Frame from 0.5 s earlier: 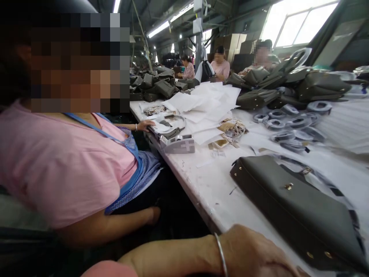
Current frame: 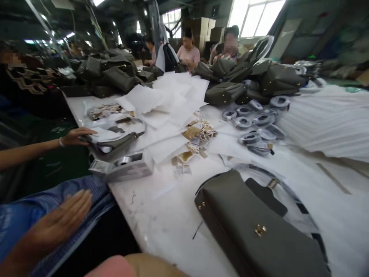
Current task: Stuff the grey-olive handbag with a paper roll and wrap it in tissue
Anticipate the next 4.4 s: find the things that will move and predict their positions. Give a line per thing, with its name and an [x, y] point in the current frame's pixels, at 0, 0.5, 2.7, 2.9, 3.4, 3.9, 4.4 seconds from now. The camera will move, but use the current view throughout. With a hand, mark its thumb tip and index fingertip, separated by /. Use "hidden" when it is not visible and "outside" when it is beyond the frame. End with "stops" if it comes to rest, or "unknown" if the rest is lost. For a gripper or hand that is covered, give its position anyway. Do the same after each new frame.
grey-olive handbag: [257, 227] [257, 227] hidden [251, 255] [258, 266] outside [275, 265]
grey tape dispenser: [124, 167] [124, 167] [124, 167] [124, 167] [124, 167] [124, 167] [161, 211]
left hand: [104, 218]/[117, 213] outside unknown

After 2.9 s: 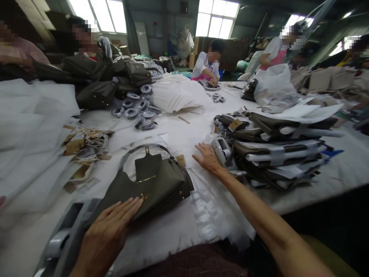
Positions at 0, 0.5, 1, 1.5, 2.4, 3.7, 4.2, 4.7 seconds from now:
grey-olive handbag: [144, 191] [156, 188] [170, 177] [177, 177] [174, 175] [163, 187] [168, 196] [164, 199]
grey tape dispenser: [65, 239] [65, 239] [65, 239] [70, 257] [88, 170] [85, 164] stops
left hand: [124, 218]/[145, 199] [145, 214]/[155, 198] [154, 214]/[159, 196] outside [91, 188]/[67, 193] [129, 219]/[134, 225] [126, 236]/[125, 227] unknown
right hand: [194, 156]/[194, 147] [193, 172]/[184, 166] [177, 186]/[170, 171] [173, 198]/[160, 187] [174, 197]/[160, 188] [178, 213]/[165, 194] [182, 146]/[183, 136] [182, 145]/[182, 140]

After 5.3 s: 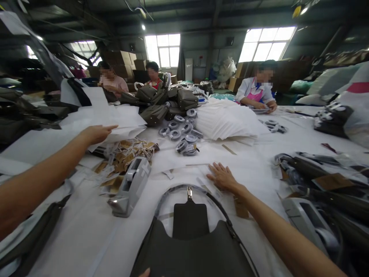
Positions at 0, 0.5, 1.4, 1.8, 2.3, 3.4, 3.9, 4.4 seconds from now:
grey-olive handbag: [190, 252] [189, 240] stops
left hand: [131, 160]/[137, 148] [161, 201]/[169, 189] [172, 162]/[171, 160] [179, 162]/[177, 163] [179, 171]/[176, 164] unknown
right hand: [208, 174]/[210, 166] [184, 160]/[187, 149] [235, 172]/[234, 157] [204, 172]/[207, 162] [213, 179]/[206, 174] [216, 182]/[209, 177] [215, 182]/[208, 177] unknown

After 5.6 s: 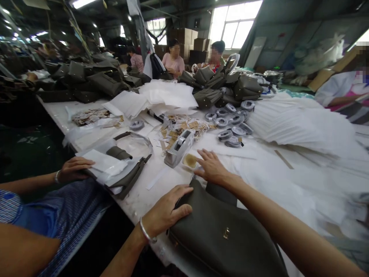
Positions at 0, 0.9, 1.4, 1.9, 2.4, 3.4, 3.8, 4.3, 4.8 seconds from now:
grey-olive handbag: [225, 231] [224, 230] [224, 230] [224, 230] [224, 230] [224, 230] [224, 230] [224, 232] [214, 222]
small dish with yellow sponge: [191, 161] [191, 161] [195, 150] [246, 166] [253, 160] hidden hidden hidden [290, 208]
left hand: [193, 208]/[194, 190] [186, 177]/[191, 170] [191, 158]/[190, 156] [236, 172]/[234, 172] [246, 165]/[242, 166] [287, 213]/[283, 216] [258, 187]/[259, 181] [200, 181]/[201, 164] [207, 187]/[219, 178]
right hand: [196, 170]/[197, 158] [279, 208]/[286, 213] [259, 205]/[252, 182] [263, 176]/[259, 175] [266, 189]/[259, 181] [296, 203]/[289, 196] [279, 189]/[274, 187] [245, 185]/[240, 176] unknown

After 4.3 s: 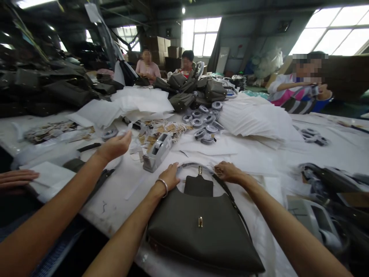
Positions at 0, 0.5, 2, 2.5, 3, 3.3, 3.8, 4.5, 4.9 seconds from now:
grey-olive handbag: [202, 223] [192, 216] stops
long white tissue strip: hidden hidden hidden [318, 52] outside outside hidden hidden outside
left hand: [179, 181]/[179, 165] [183, 185]/[194, 175] unknown

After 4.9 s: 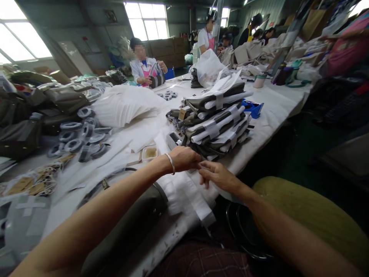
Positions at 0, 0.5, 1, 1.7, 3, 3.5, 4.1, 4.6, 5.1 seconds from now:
grey-olive handbag: [130, 223] [130, 223] [130, 223] [130, 223] [130, 223] [140, 221] [137, 218] [143, 211] [145, 217]
long white tissue strip: [200, 164] [192, 155] [194, 157] [139, 230] outside outside stops
left hand: [198, 167]/[194, 167] [186, 150]/[187, 151] [185, 151]/[186, 151] [120, 231]/[121, 228] outside outside/[28, 264] [117, 269]/[112, 229] [112, 257]/[119, 230] outside/[95, 254]
right hand: [199, 170]/[196, 167] [197, 161]/[197, 167] [197, 166]/[197, 168] [177, 186]/[176, 181] outside [57, 171]/[75, 168] [147, 229]/[121, 218] [142, 223]/[118, 224] [147, 249]/[111, 245]

